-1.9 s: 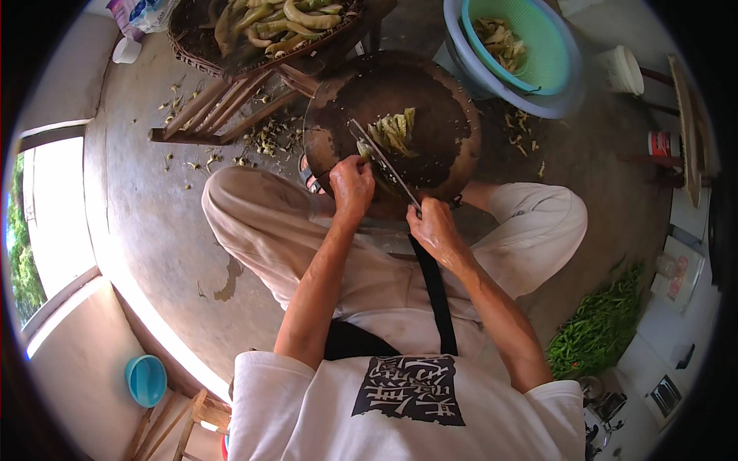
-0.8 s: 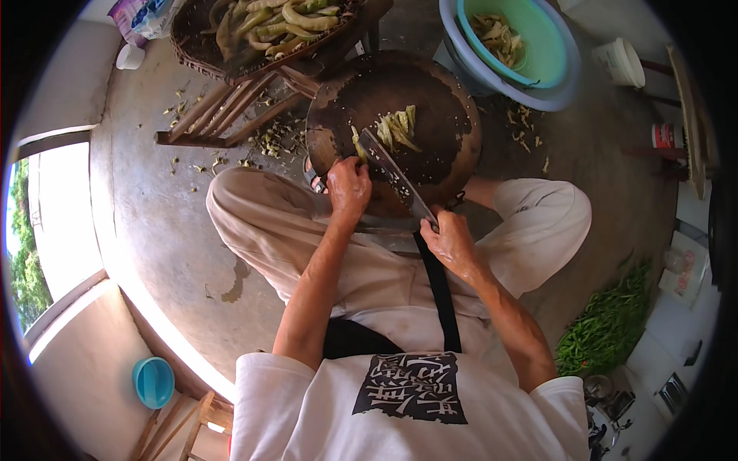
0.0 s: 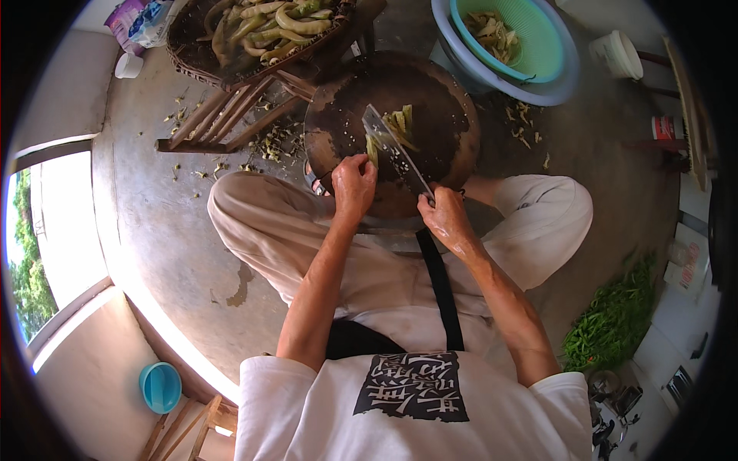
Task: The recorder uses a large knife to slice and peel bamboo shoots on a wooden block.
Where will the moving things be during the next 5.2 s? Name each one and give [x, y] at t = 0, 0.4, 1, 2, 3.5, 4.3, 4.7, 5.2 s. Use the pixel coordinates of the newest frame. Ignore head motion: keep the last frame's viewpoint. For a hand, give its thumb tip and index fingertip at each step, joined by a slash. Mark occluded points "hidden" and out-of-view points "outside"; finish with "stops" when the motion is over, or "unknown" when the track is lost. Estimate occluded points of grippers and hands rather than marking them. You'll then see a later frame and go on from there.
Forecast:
large steel cleaver: [397, 151] [404, 170] [391, 158] [383, 171] [423, 134] [398, 160] [391, 165] [387, 155]
pale green pepper-like shoot: [371, 152] [371, 153] [376, 162] [352, 152] hidden hidden hidden hidden
slender pale green shoot: hidden hidden hidden hidden hidden [335, 161] [342, 161] [348, 172]
left hand: [369, 163]/[364, 159] [370, 161]/[366, 158] [372, 171]/[367, 166] [354, 160]/[353, 161] [264, 44]/[269, 38] [342, 156]/[337, 153] [344, 162]/[338, 160] [354, 165]/[348, 161]
right hand: [421, 194]/[427, 197] [434, 218]/[438, 221] [413, 202]/[423, 208] [406, 214]/[414, 216] [451, 175]/[456, 176] [430, 199]/[434, 198] [425, 204]/[430, 203] [423, 194]/[428, 194]

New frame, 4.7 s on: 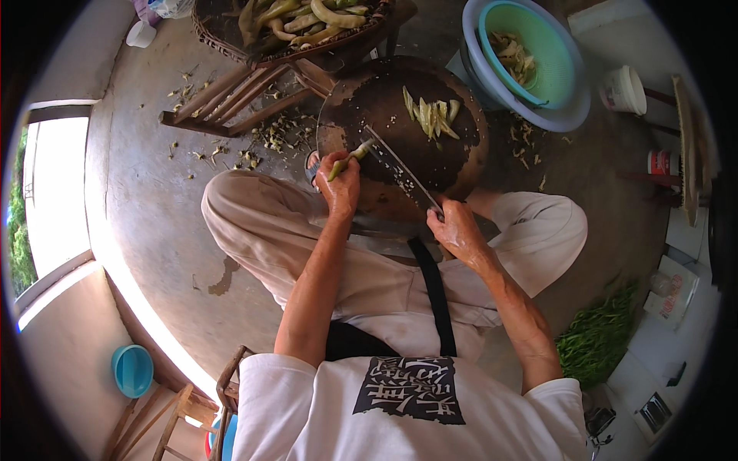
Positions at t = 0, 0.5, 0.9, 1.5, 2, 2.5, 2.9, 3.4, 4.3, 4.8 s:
large steel cleaver: [401, 168] [399, 158] [441, 156] [415, 169] [413, 168] [394, 141] [413, 150] [389, 162] [415, 158] [398, 139]
slender pale green shoot: [349, 159] [355, 170] [282, 123] [386, 154] [384, 151] [381, 152] [375, 152] [372, 151] [377, 140] [379, 147]
left hand: [351, 160]/[345, 157] [363, 164]/[357, 159] [291, 122]/[284, 109] [385, 158]/[378, 150] [382, 158]/[379, 150] [379, 161]/[376, 153] [380, 169]/[373, 166] [379, 170]/[374, 169] [377, 165]/[376, 154] [379, 164]/[376, 156]
right hand: [430, 211]/[435, 210] [429, 200]/[433, 202] [455, 204]/[458, 204] [436, 214]/[440, 216] [436, 214]/[439, 217] [415, 187]/[419, 191] [430, 196]/[434, 199] [417, 204]/[422, 208] [436, 205]/[439, 208] [419, 185]/[425, 189]

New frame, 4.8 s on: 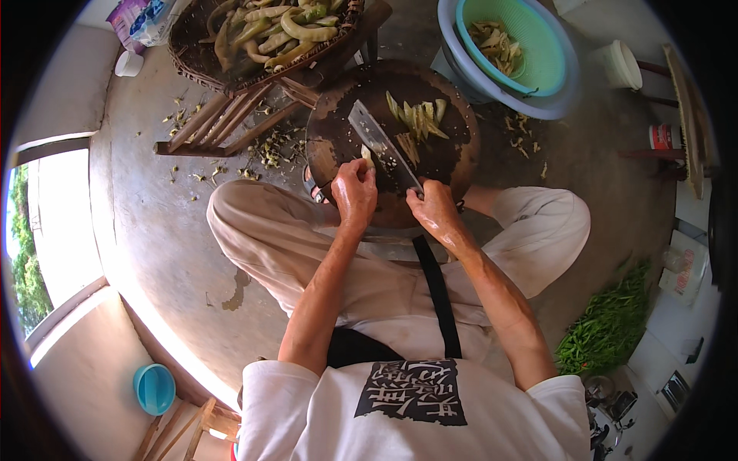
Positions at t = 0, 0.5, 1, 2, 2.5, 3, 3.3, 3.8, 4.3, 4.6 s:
large steel cleaver: [384, 145] [401, 179] [382, 159] [373, 168] [381, 172] [413, 143] [404, 144] [406, 139] [384, 171] [361, 161]
slender pale green shoot: [367, 156] [364, 155] [361, 162] [356, 167] hidden hidden hidden hidden hidden hidden
thick pale yellow shoot: hidden hidden hidden hidden hidden hidden hidden [334, 142] [326, 151] [319, 152]
left hand: [369, 172]/[365, 165] [365, 165]/[362, 161] [359, 169]/[356, 168] [356, 171]/[355, 170] [330, 149]/[329, 145] [295, 40]/[302, 26] [289, 42]/[291, 32] [328, 155]/[336, 140] [338, 164]/[338, 155] [338, 163]/[336, 155]
right hand: [409, 190]/[416, 193] [429, 221]/[434, 223] [407, 204]/[412, 205] [397, 213]/[407, 219] [411, 214]/[413, 214] [434, 187]/[438, 189] [425, 190]/[431, 192] [433, 186]/[436, 185] [426, 203]/[431, 202] [408, 193]/[415, 191]

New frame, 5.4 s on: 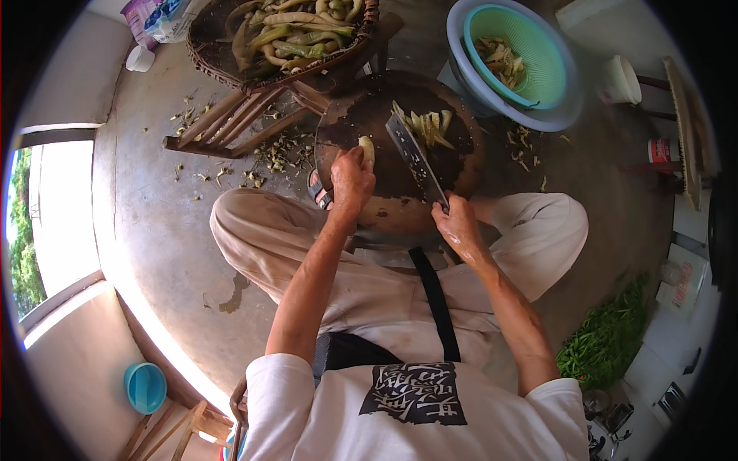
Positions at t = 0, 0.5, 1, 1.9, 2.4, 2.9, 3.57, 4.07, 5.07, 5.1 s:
large steel cleaver: [415, 158] [399, 173] [398, 152] [394, 151] [409, 166] [404, 188] [394, 156] [408, 183] [400, 154] [403, 158]
thick pale yellow shoot: [366, 152] [374, 156] [374, 162] [381, 158] [374, 156] [376, 158] [375, 174] [380, 166] stops
left hand: [363, 163]/[359, 157] [376, 168]/[373, 162] [377, 171]/[371, 164] [386, 173]/[379, 166] [373, 178]/[373, 169] [377, 172]/[374, 171] [376, 176]/[370, 174] [384, 183]/[379, 170] [380, 193]/[380, 186] [378, 192]/[379, 185]
right hand: [435, 203]/[440, 205] [422, 215]/[428, 218] [424, 198]/[428, 200] [415, 201]/[421, 206] [433, 212]/[437, 213] [432, 225]/[438, 224] [420, 200]/[426, 203] [435, 222]/[440, 223] [423, 206]/[428, 205] [426, 207]/[431, 207]

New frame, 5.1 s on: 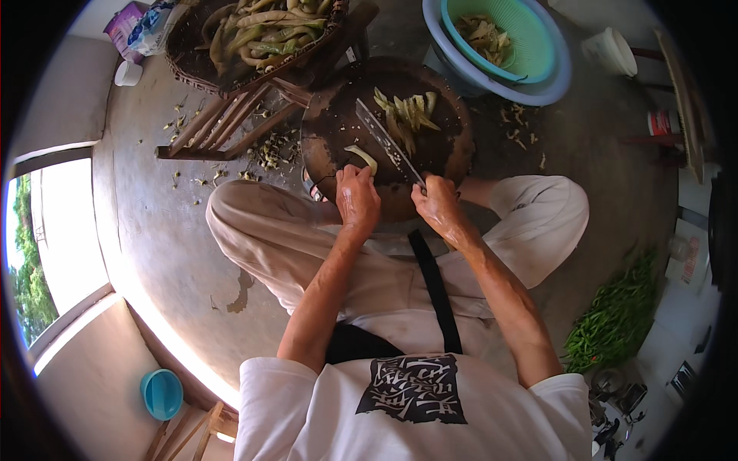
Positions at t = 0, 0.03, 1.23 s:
large steel cleaver: [389, 141] [392, 144] [393, 166]
left hand: [372, 182]/[372, 175] [370, 181]/[370, 174] [363, 173]/[360, 165]
right hand: [416, 191]/[421, 190] [418, 192]/[424, 192] [426, 207]/[431, 211]

